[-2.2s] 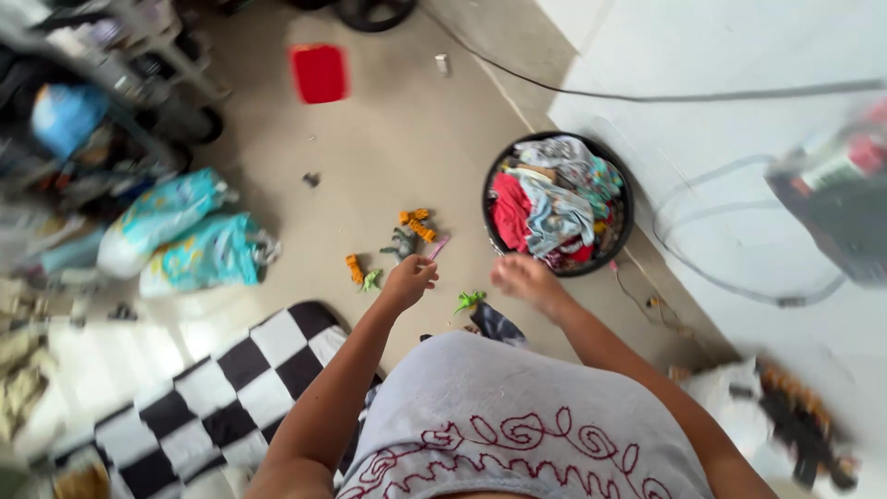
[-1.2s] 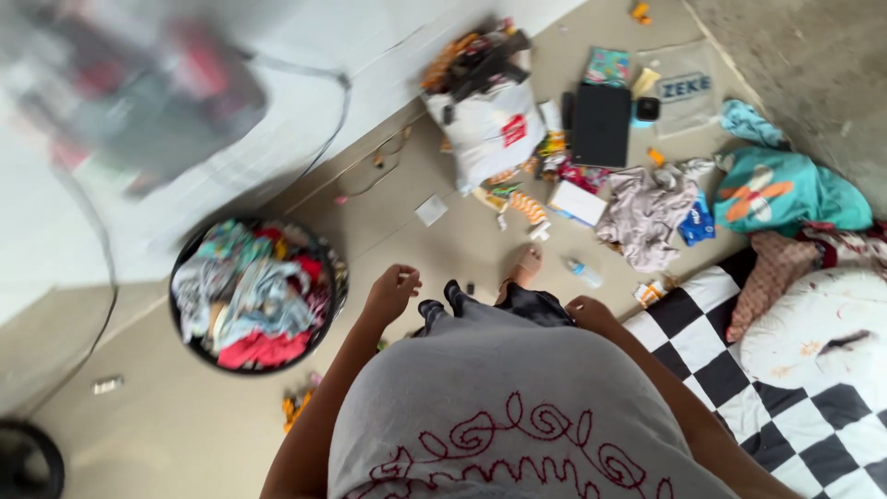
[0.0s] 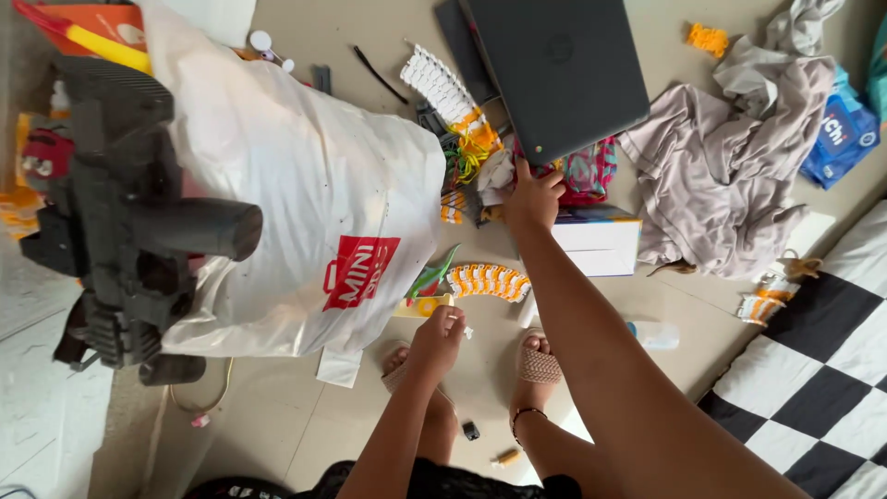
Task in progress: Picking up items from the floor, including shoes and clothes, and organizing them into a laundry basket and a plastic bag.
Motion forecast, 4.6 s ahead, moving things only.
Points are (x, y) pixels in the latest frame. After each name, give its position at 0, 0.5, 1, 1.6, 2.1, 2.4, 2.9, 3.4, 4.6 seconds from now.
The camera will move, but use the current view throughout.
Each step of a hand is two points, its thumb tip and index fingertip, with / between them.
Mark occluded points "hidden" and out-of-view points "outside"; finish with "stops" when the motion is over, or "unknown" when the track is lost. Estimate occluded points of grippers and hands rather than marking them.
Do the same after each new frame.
red patterned garment: (585, 169) (532, 231) (456, 323) (464, 328) (503, 391) (504, 438) outside hidden (718, 190)
small white cloth: (496, 177) (496, 177) (496, 177) (508, 279) (528, 314) (524, 330) (485, 359) hidden (612, 197)
large pale mauve garment: (721, 180) (721, 180) (721, 180) (721, 180) (655, 225) (871, 341) (853, 459) outside (514, 204)
left hand: (463, 318)/(459, 316) (459, 308)/(444, 297) (455, 321)/(438, 299) (451, 336)/(459, 330) (503, 398)/(509, 376) (506, 450)/(515, 422) outside unknown
right hand: (504, 186)/(520, 162) (569, 270)/(566, 259) (519, 188)/(546, 170) (629, 202)/(625, 202) (668, 307)/(669, 309) outside outside unknown

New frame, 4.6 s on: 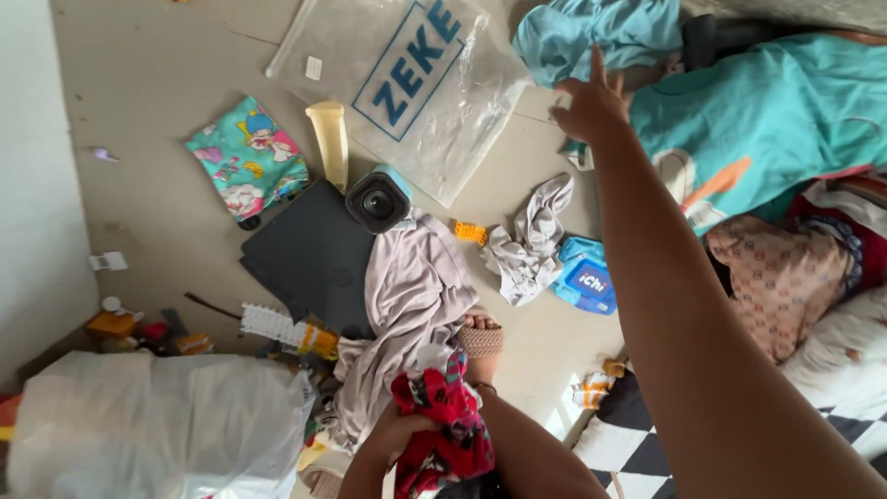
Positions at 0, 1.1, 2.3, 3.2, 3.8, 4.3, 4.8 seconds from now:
red patterned garment: (443, 423) (449, 413) outside outside (236, 493) (290, 193) (292, 146)
small white cloth: (432, 358) (443, 349) (374, 464) (254, 440) (161, 420) (237, 162) (242, 135)
large pale mauve garment: (405, 305) (405, 305) (405, 305) (405, 305) outside (359, 370) (375, 363)
light blue garment: (596, 37) (614, 190) outside hidden outside (379, 462) (393, 454)
white cloth with pink dots: hidden (667, 109) (483, 481) hidden hidden hidden hidden
crumpled light grey cloth: (528, 245) (528, 245) (472, 479) hidden hidden hidden hidden
teal cartoon-print cloth: (249, 158) (249, 158) (249, 158) (249, 158) (249, 158) (249, 158) (203, 170)
left hand: (436, 423)/(438, 391) (450, 410)/(453, 387) outside outside outside (249, 219)/(224, 206) (241, 178)/(216, 169)
right hand: (555, 115)/(569, 80) (626, 175)/(645, 150) (557, 493)/(565, 480) unknown

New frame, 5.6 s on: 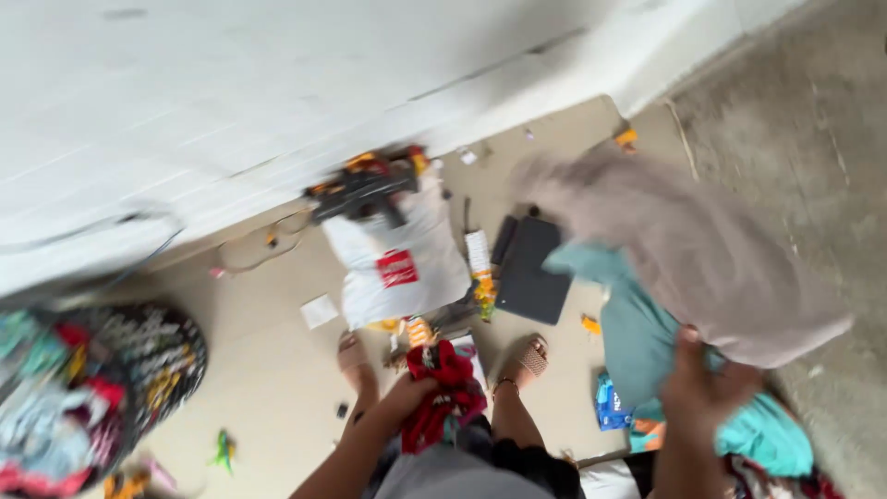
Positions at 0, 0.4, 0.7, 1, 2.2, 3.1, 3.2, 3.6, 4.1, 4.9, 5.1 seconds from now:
red patterned garment: (442, 392) (384, 368) (303, 380) (168, 376) (18, 319) stops
large pale mauve garment: (693, 249) (449, 424) (307, 457) (166, 421) outside outside outside outside outside outside outside
light blue garment: (635, 326) (495, 487) outside outside outside outside outside outside outside outside outside
left hand: (439, 382)/(451, 369) (321, 415)/(328, 394) (189, 477)/(199, 458) outside/(2, 497) outside outside outside outside outside outside outside
right hand: (636, 327)/(654, 309) (466, 458)/(475, 428) outside/(319, 459) outside/(181, 446) outside outside outside outside outside outside outside

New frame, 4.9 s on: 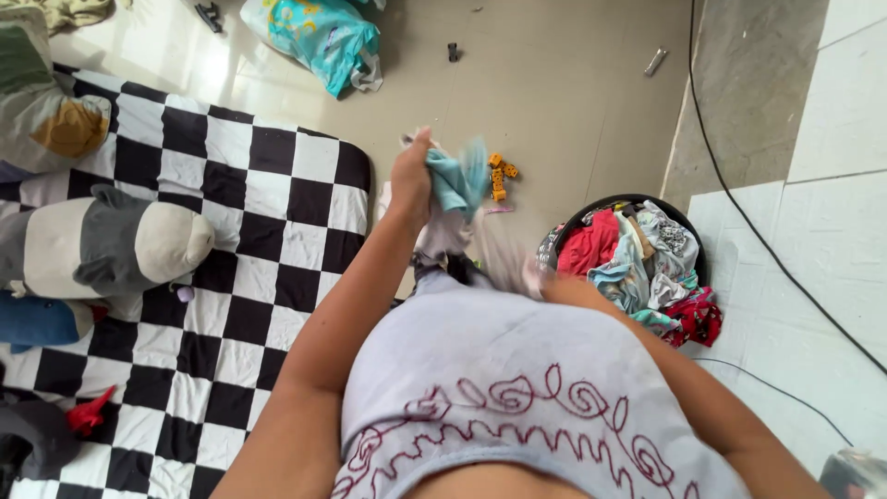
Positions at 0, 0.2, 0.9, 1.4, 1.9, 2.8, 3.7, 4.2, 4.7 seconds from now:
large pale mauve garment: (443, 229) (451, 218) (453, 203) (544, 251) (604, 205) (659, 54) outside outside outside
light blue garment: (457, 176) (471, 177) (465, 167) (521, 273) (691, 289) (678, 262) stops
white cloth with pink dots: (510, 256) (591, 252) (541, 289) (616, 328) (701, 372) (655, 227) outside outside hidden
left hand: (421, 132)/(431, 156) (416, 133)/(428, 156) (429, 123)/(433, 148) (565, 208)/(558, 233) (625, 193)/(636, 193) (650, 29)/outside outside outside outside
right hand: (663, 279)/(670, 274) (600, 305)/(606, 298) (568, 311)/(570, 288) (578, 296)/(593, 269) (733, 337)/(755, 334) (688, 220)/(693, 201) outside (662, 128)/(666, 130) (511, 204)/(505, 205)

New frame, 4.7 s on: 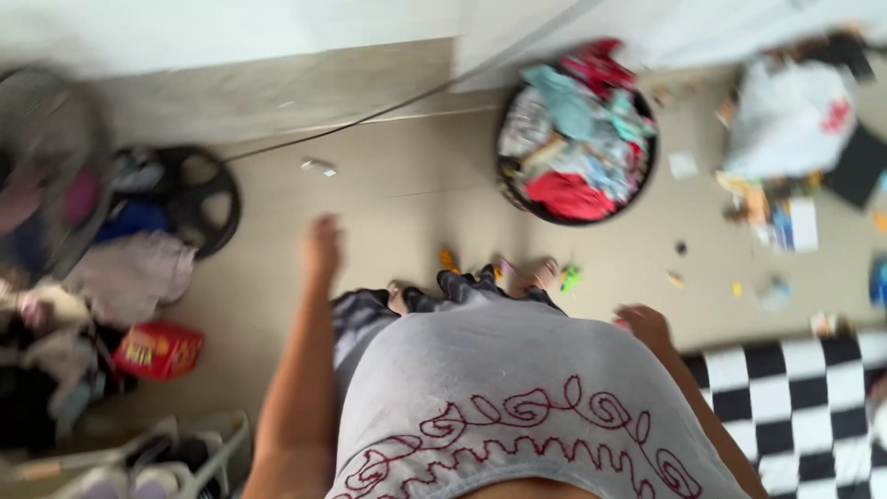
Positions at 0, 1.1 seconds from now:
left hand: (333, 224)/(330, 215) (736, 238)/(731, 237)
right hand: (622, 306)/(617, 306) (744, 360)/(734, 360)

